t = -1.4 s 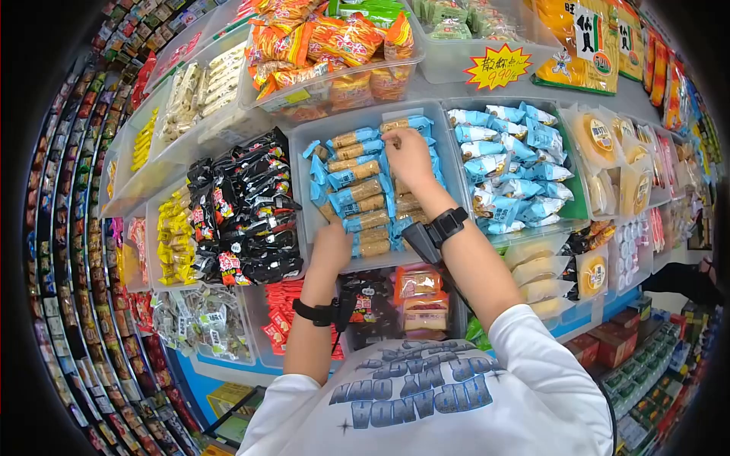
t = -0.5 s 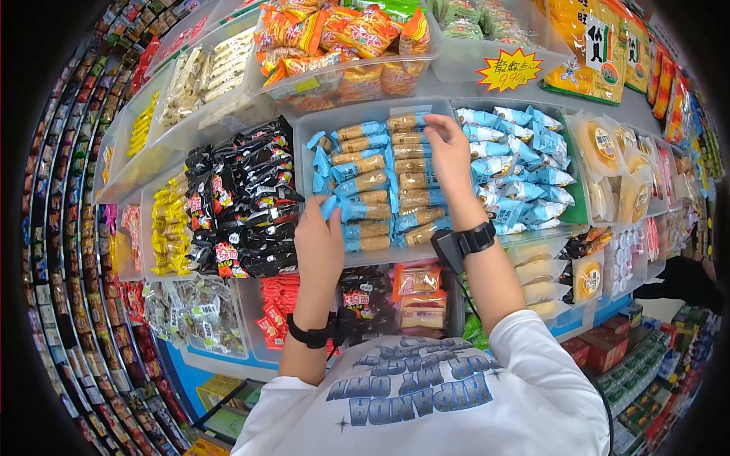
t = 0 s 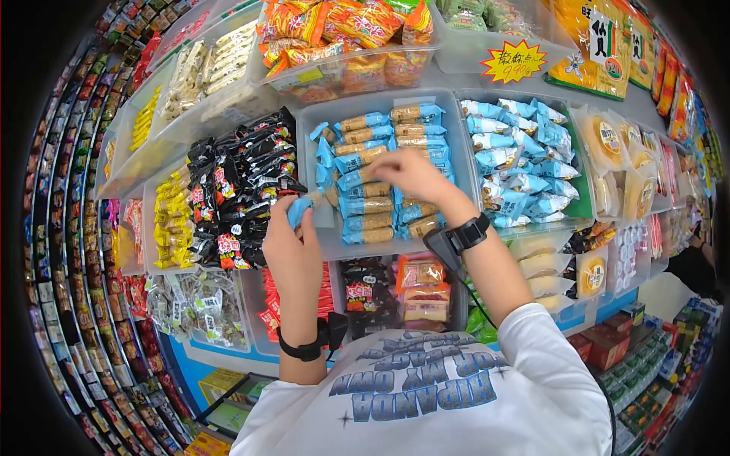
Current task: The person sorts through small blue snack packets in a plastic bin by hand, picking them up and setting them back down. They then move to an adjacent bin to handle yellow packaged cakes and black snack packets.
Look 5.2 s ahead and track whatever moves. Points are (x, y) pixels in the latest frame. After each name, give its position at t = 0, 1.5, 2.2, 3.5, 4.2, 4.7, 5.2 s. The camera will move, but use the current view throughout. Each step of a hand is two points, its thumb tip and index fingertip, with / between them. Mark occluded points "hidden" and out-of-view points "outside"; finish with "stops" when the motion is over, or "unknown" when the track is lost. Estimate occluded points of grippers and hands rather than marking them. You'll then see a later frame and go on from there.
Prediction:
blue-ended biscuit roll packet: (363, 176) (362, 159) (365, 155) (363, 155) (363, 155) (363, 155) hidden
blue and white snack packet: (512, 204) (512, 204) (512, 204) (495, 196) (554, 155) (585, 170) (586, 170)
small bunch of blue and white packets: hidden hidden hidden hidden hidden (523, 128) (510, 122)
left hand: (306, 211)/(296, 201) (344, 205)/(342, 182) (356, 209)/(357, 190) (362, 206)/(362, 195) (412, 215)/(415, 200) (512, 178)/(520, 157) (488, 150)/(497, 100)
right hand: (381, 167)/(375, 159) (406, 151)/(399, 138) (394, 159)/(392, 140) (498, 210)/(498, 191) (556, 179)/(556, 161) (588, 182)/(582, 168) (589, 185)/(583, 172)

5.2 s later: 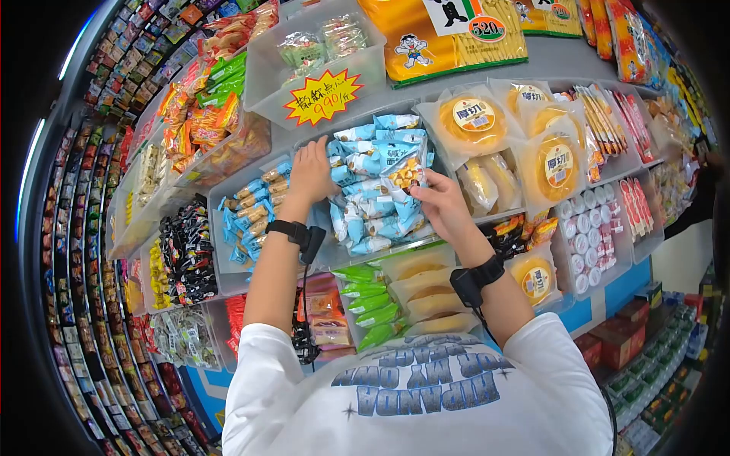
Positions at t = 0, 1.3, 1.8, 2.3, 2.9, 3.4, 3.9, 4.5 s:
blue and white snack packet: (404, 174) (405, 178) (405, 178) (417, 176) (421, 177) (424, 174) (424, 175) (415, 179)
small bunch of blue and white packets: (340, 154) (341, 158) (316, 157) (251, 226) (285, 207) (333, 170) (328, 158) (318, 155)
left hand: (335, 185)/(324, 138) (322, 183)/(334, 151) (303, 180)/(301, 140) (260, 236)/(260, 226) (304, 227)/(289, 205) (320, 186)/(326, 147) (326, 176)/(322, 139) (341, 182)/(336, 146)
right hand: (412, 190)/(407, 176) (413, 191)/(409, 179) (414, 191)/(408, 178) (421, 187)/(412, 164) (425, 185)/(417, 156) (431, 181)/(420, 154) (431, 183)/(418, 155) (424, 188)/(414, 158)

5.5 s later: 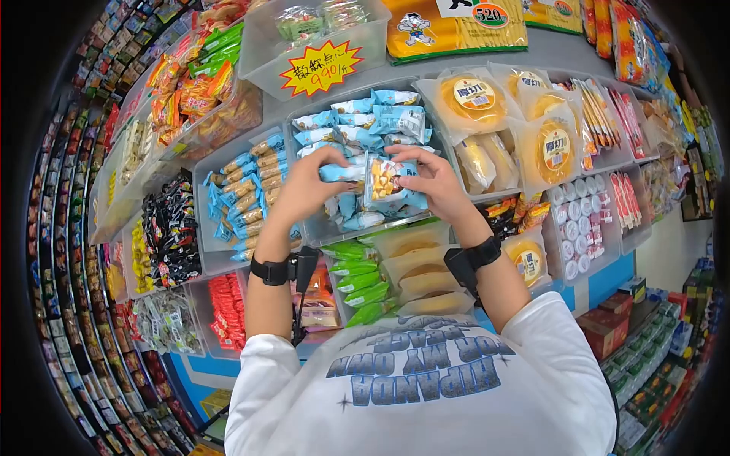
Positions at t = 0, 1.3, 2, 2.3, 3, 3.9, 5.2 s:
blue and white snack packet: (391, 182) (413, 145) (388, 174) (380, 152) (380, 155) hidden hidden
blue and white snack packet: (341, 173) (324, 147) stops
left hand: (349, 185)/(344, 163) (322, 172)/(321, 166) (368, 186)/(369, 171) (343, 160)/(342, 155) (360, 168)/(365, 149) (403, 126)/(406, 105) (337, 178)/(334, 172)
right hand: (399, 184)/(393, 155) (441, 143)/(422, 133) (399, 179)/(392, 158) (416, 156)/(411, 145) (415, 157)/(408, 150) (424, 154)/(416, 144) (425, 156)/(417, 143)

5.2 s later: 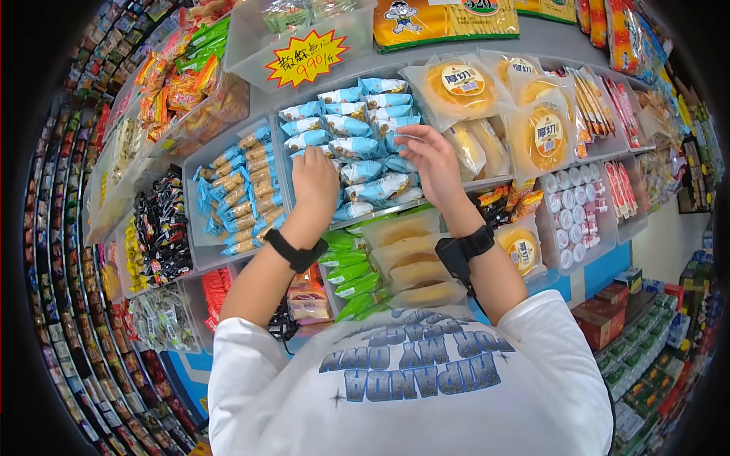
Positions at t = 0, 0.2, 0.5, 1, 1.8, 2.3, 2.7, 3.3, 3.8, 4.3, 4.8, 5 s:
handful of blue and white snack packets: hidden hidden hidden hidden (324, 181) (332, 178) (251, 192) (267, 218) (264, 196) stops
left hand: (324, 168)/(321, 162) (353, 180)/(359, 167) (357, 174)/(356, 156) (341, 176)/(330, 151) (317, 200)/(316, 179) (331, 193)/(322, 162) (276, 192)/(255, 184) (274, 217)/(263, 206) (276, 192)/(265, 185) (282, 189)/(271, 185) stops
right hand: (412, 143)/(404, 130) (411, 143)/(404, 129) (413, 144)/(407, 131) (399, 183)/(394, 176) (405, 156)/(400, 148) (402, 158)/(397, 148) (396, 160)/(390, 151) (367, 161)/(360, 154) (333, 188)/(327, 185) (337, 182)/(328, 178) (333, 199)/(334, 178) (340, 189)/(336, 170)

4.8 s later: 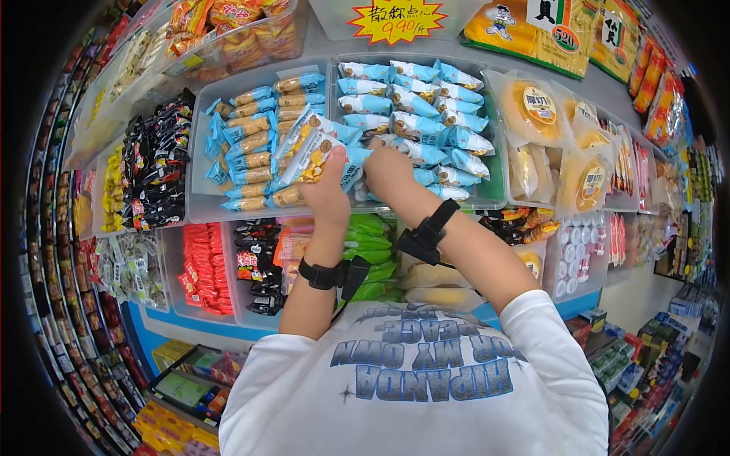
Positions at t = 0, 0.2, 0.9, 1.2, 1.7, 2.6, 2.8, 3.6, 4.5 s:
handful of blue and white snack packets: (316, 152) (315, 152) (319, 150) (317, 152) (312, 161) (309, 166) (309, 163) stops
blue and white snack packet: hidden hidden hidden (359, 179) (411, 106) (362, 127) (362, 137) stops
blue and white snack packet: hidden hidden hidden hidden hidden hidden hidden (366, 180) (379, 172)
left hand: (336, 147)/(324, 143) (338, 152)/(326, 140) (340, 147)/(330, 141) (332, 148)/(322, 141) (313, 158)/(299, 145) (317, 161)/(302, 150) (318, 160)/(304, 148) (324, 158)/(309, 145) (326, 162)/(314, 146)
right hand: (371, 175)/(377, 153) (382, 167)/(384, 146) (355, 171)/(354, 155) (355, 158)/(357, 150) (445, 108)/(440, 104) (374, 160)/(371, 146) (368, 176)/(365, 159) (388, 166)/(368, 165) (443, 134)/(431, 125)

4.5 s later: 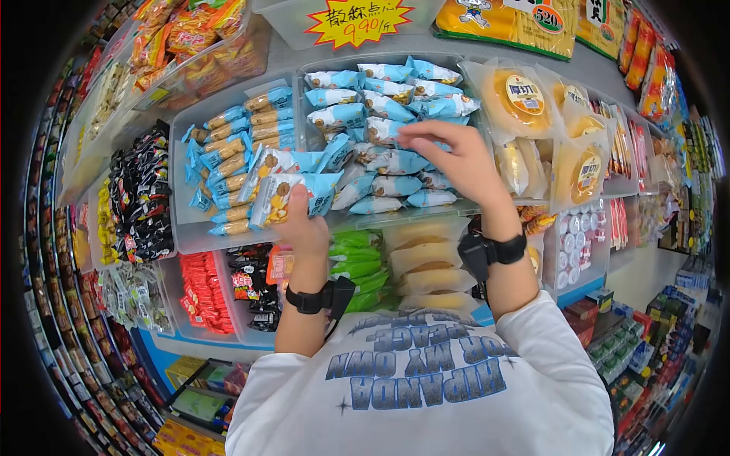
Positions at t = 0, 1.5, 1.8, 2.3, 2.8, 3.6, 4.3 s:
handful of blue and white snack packets: (285, 188) (493, 161) (501, 165) (539, 179) (539, 179) (539, 182) (519, 173)
blue and white snack packet: (354, 189) (360, 189) (360, 189) (360, 178) (357, 183) (362, 179) (366, 176)
left hand: (297, 186)/(284, 170) (342, 183)/(347, 179) (347, 182)/(351, 176) (382, 207)/(382, 206) (427, 208)/(406, 210) (393, 204)/(381, 211) (365, 198)/(364, 197)
right hand: (416, 142)/(403, 134) (513, 173)/(479, 147) (522, 173)/(487, 142) (561, 187)/(530, 139) (562, 186)/(532, 138) (561, 189)/(532, 142) (547, 184)/(511, 137)

